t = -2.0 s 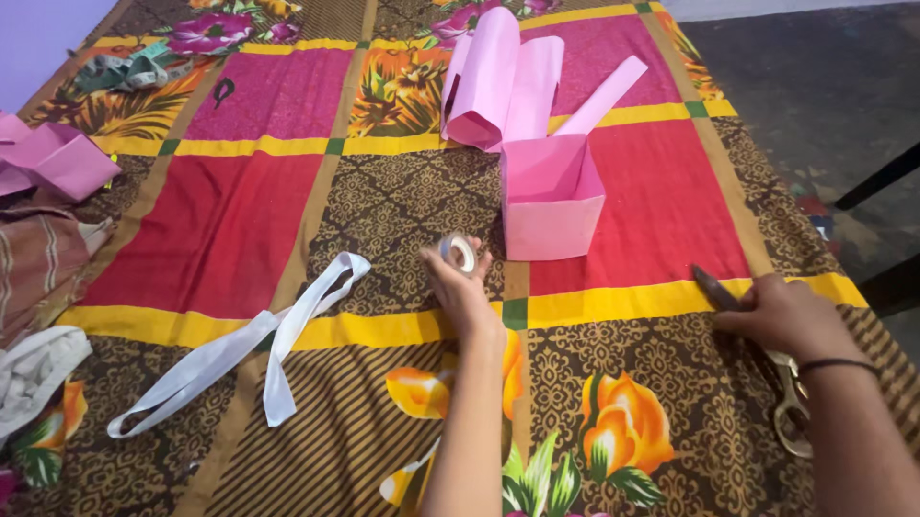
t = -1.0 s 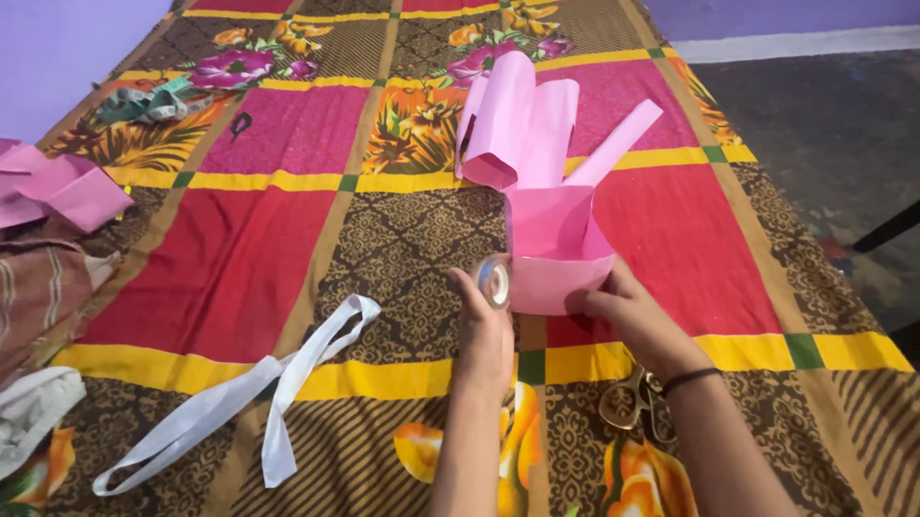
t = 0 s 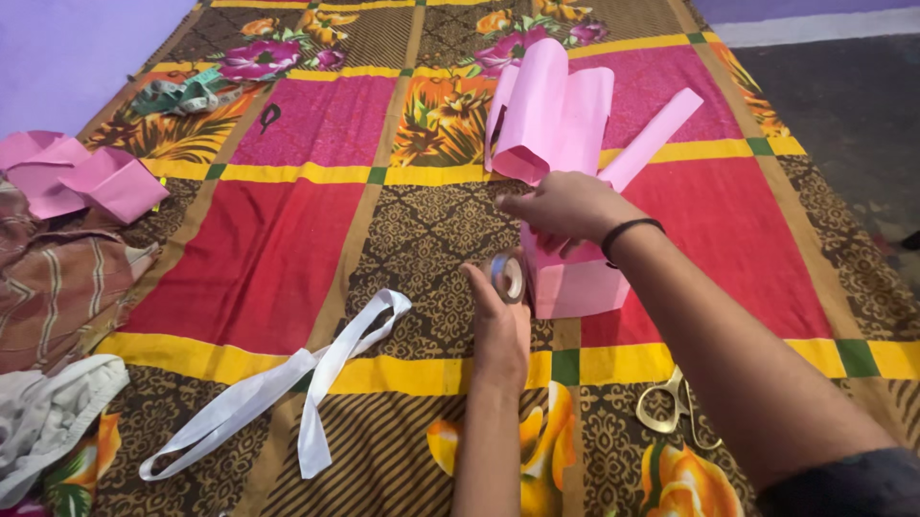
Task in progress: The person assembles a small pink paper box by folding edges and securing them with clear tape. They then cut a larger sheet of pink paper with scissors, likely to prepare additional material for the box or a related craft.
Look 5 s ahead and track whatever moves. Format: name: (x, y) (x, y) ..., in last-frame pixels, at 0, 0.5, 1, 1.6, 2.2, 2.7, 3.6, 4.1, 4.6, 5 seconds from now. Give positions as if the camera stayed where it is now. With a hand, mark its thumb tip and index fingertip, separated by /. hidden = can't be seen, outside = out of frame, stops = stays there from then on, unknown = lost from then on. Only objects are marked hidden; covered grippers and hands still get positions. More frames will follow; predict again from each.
pink paper box: (574, 267) (559, 280) (559, 280) (582, 247) (577, 246) (546, 254) stops
roll of clear tape: (507, 277) (495, 274) (510, 267) (675, 241) (677, 246) (677, 246) (656, 288) (631, 290) (678, 336) (682, 333)
left hand: (464, 265)/(516, 244) (449, 272)/(506, 236) (472, 287)/(507, 229) (591, 299)/(538, 234) (548, 286)/(520, 224) (494, 280)/(470, 239) (687, 315)/(647, 252) (673, 313)/(640, 251) (717, 351)/(663, 300) (717, 358)/(677, 291)
right hand: (504, 207)/(541, 239) (528, 203)/(547, 217) (516, 295)/(522, 257) (659, 241)/(682, 212) (601, 198)/(610, 195) (669, 224)/(691, 231) (667, 314)/(663, 287) (669, 297)/(661, 266) (711, 305)/(709, 297) (715, 293)/(711, 277)

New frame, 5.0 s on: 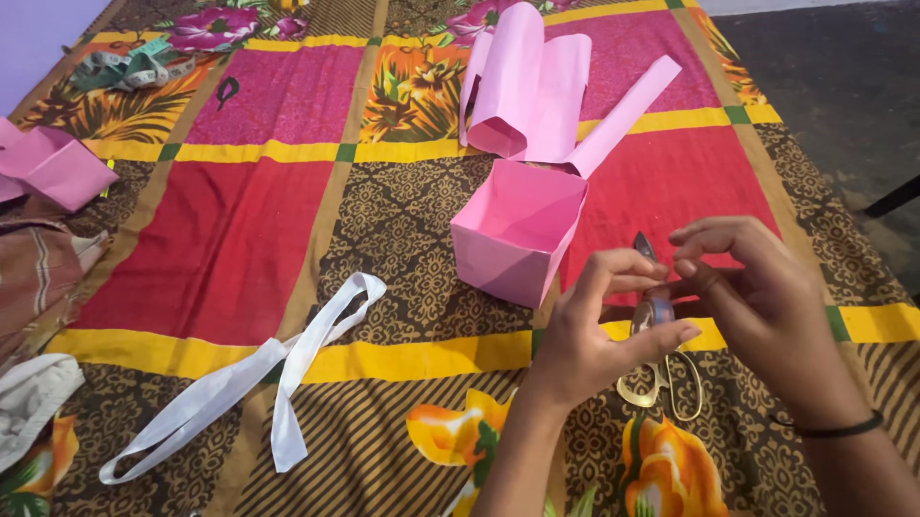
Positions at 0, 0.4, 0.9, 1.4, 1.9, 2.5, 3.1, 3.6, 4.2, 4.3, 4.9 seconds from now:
pink paper box: (517, 233) (517, 233) (517, 233) (517, 233) (517, 233) (517, 233) (517, 233) (517, 233) (539, 239) (539, 240) (537, 248)
roll of clear tape: (655, 309) (636, 310) (624, 303) (636, 325) (637, 331) (633, 335) (649, 322) (651, 331) stops
gold-handled scissors: (658, 352) (658, 352) (674, 329) (812, 332) (778, 326) (751, 316) stops
left hand: (689, 335)/(649, 267) (668, 326)/(660, 276) (659, 325)/(646, 258) (662, 353)/(652, 259) (664, 366)/(660, 266) (669, 379)/(645, 239) (682, 383)/(649, 239) (675, 309)/(633, 212) (577, 155)/(550, 148) (577, 161)/(555, 153) (579, 174)/(574, 176)
right hand: (688, 267)/(683, 251) (701, 261)/(699, 250) (665, 382)/(696, 392) (864, 375)/(832, 407) (855, 387)/(870, 370) (757, 348)/(770, 338) (674, 322)/(659, 309) (635, 238)/(619, 239) (607, 165)/(597, 170) (604, 171)/(600, 170) (598, 182)/(601, 182)

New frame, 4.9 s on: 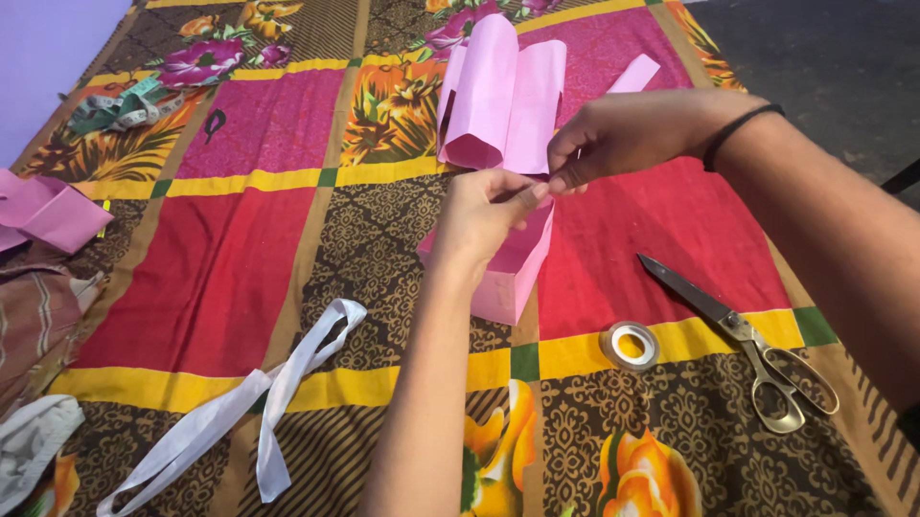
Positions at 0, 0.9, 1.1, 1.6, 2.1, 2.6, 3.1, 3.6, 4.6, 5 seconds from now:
left hand: (543, 187)/(540, 188) (507, 193)/(493, 183) (508, 199)/(500, 190) (523, 207)/(514, 189) (542, 200)/(540, 179) (545, 203)/(538, 189) (551, 201)/(543, 189) (546, 191)/(543, 182) (540, 188)/(542, 177) (555, 202)/(559, 183)
right hand: (560, 195)/(566, 193) (547, 181)/(557, 180) (537, 187)/(546, 190) (544, 194)/(556, 194) (542, 192)/(551, 196) (550, 181)/(570, 185) (557, 189)/(561, 196) (553, 188)/(555, 188) (551, 193)/(542, 196) (557, 201)/(554, 201)

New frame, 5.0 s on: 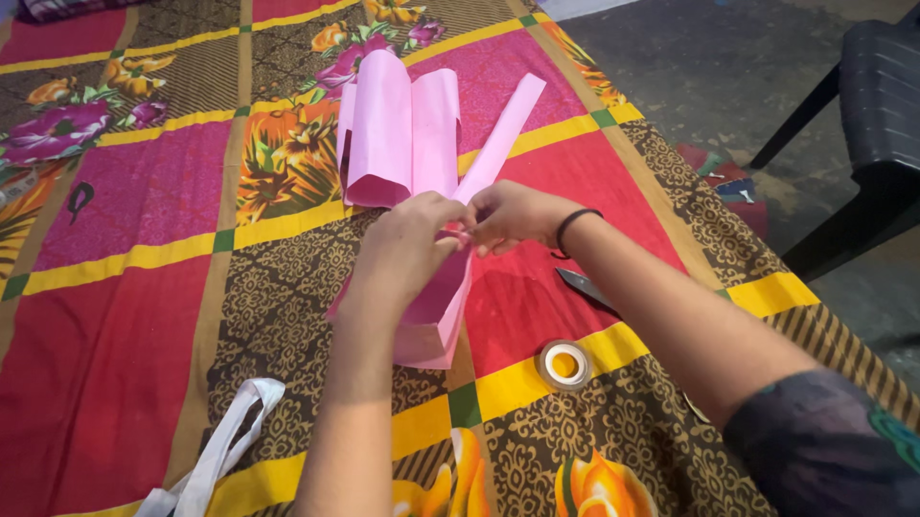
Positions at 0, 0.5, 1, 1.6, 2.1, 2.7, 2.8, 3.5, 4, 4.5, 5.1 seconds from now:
pink paper box: (428, 303) (431, 306) (370, 311) (341, 308) (433, 289) (428, 307) (433, 332) (441, 326) (423, 313) (410, 303) (408, 307)
left hand: (462, 244)/(462, 224) (460, 235)/(469, 235) (389, 230)/(403, 234) (203, 289)/(206, 272) (314, 325)/(351, 286) (353, 336)/(336, 288) (365, 377)/(327, 308) (452, 405)/(342, 297) (437, 395)/(323, 300) (433, 388)/(297, 299) (430, 381)/(304, 300)
right hand: (469, 236)/(467, 236) (478, 228)/(470, 234) (470, 292)/(470, 280) (445, 237)/(433, 213) (512, 222)/(474, 210) (543, 236)/(493, 251) (559, 235)/(509, 256) (431, 250)/(436, 252) (436, 242)/(452, 236) (443, 244)/(442, 246) (464, 250)/(466, 258)

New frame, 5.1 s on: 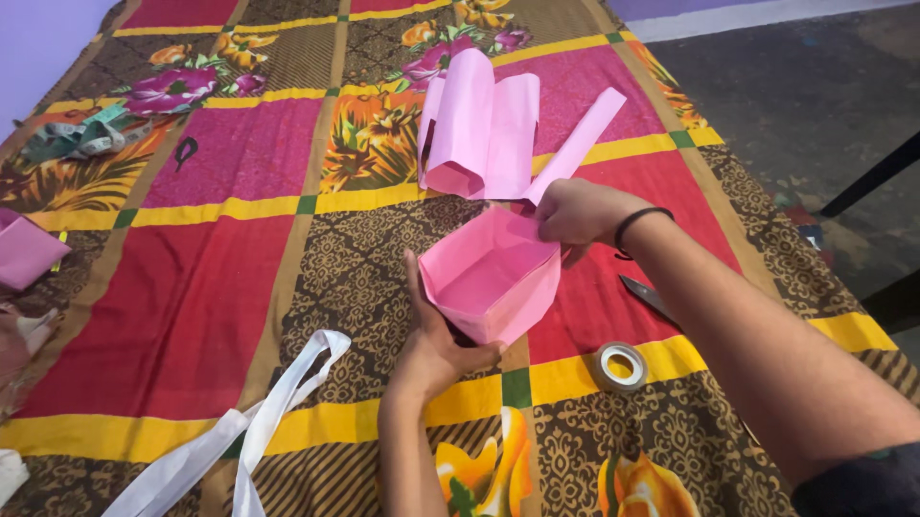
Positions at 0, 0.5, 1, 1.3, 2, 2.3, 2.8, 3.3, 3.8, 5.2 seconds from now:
pink paper box: (490, 277) (492, 264) (484, 259) (475, 263) (469, 259) (477, 259) (494, 250) (491, 252) (450, 248) (345, 251)
narrow pink paper strip: (576, 145) (576, 145) (576, 145) (576, 145) (576, 145) (576, 145) (576, 145) (576, 145) (576, 145) (608, 114)
left hand: (500, 348)/(399, 256) (498, 331)/(400, 250) (473, 312)/(383, 241) (513, 325)/(387, 245) (510, 324)/(394, 245) (508, 324)/(395, 242) (489, 298)/(415, 241) (489, 295)/(419, 244) (441, 285)/(381, 254) (402, 270)/(281, 294)
right hand: (546, 234)/(545, 243) (520, 228)/(546, 242) (532, 224)/(553, 235) (494, 268)/(474, 237) (527, 305)/(509, 293) (513, 316)/(505, 298) (534, 205)/(548, 220) (540, 190)/(525, 221) (532, 239)/(492, 224) (564, 169)/(567, 150)

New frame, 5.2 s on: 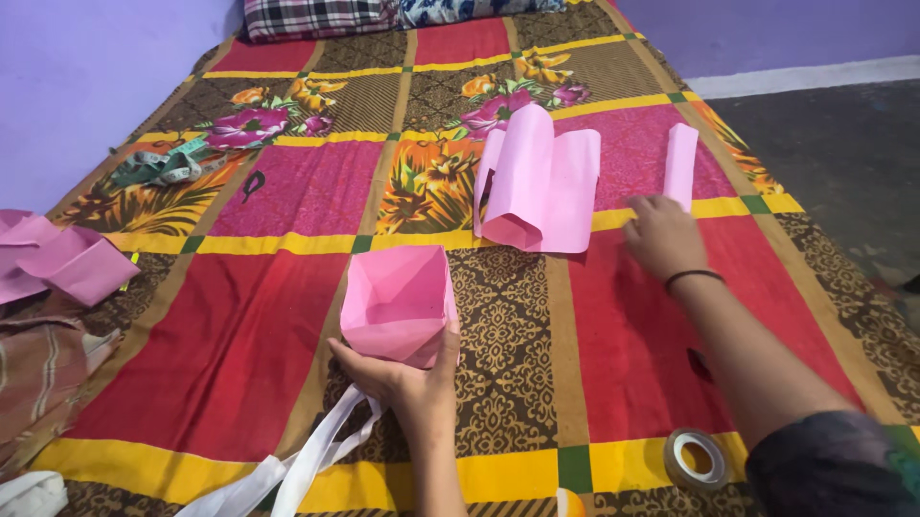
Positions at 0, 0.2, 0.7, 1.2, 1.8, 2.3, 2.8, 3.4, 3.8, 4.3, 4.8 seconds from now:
pink paper box: (398, 303) (401, 302) (398, 300) (395, 312) (395, 312) (395, 312) (395, 312) (390, 299) (397, 231) (404, 241) (404, 241)
large curled pink paper sheet: (538, 181) (538, 181) (561, 220) (617, 313) (596, 269) (591, 280) (602, 271) stops
white ribbon: (290, 467) (290, 467) (290, 467) (290, 467) (290, 467) (290, 467) (290, 467) (290, 467) (290, 467) (290, 467) outside
left hand: (456, 328)/(331, 344) (464, 335)/(335, 341) (461, 330)/(325, 337) (584, 375)/(555, 285) (512, 336)/(498, 296) (505, 340)/(500, 306) (551, 386)/(464, 305) (444, 335)/(306, 329) (451, 267)/(329, 259) (450, 339)/(363, 306) (304, 374)/(235, 340)
right hand: (625, 227)/(629, 207) (567, 237)/(585, 201) (593, 294)/(604, 257) (645, 406)/(657, 350) (725, 309)/(741, 282) (674, 274)/(671, 244) (571, 357)/(578, 307) (560, 359)/(570, 304) stops

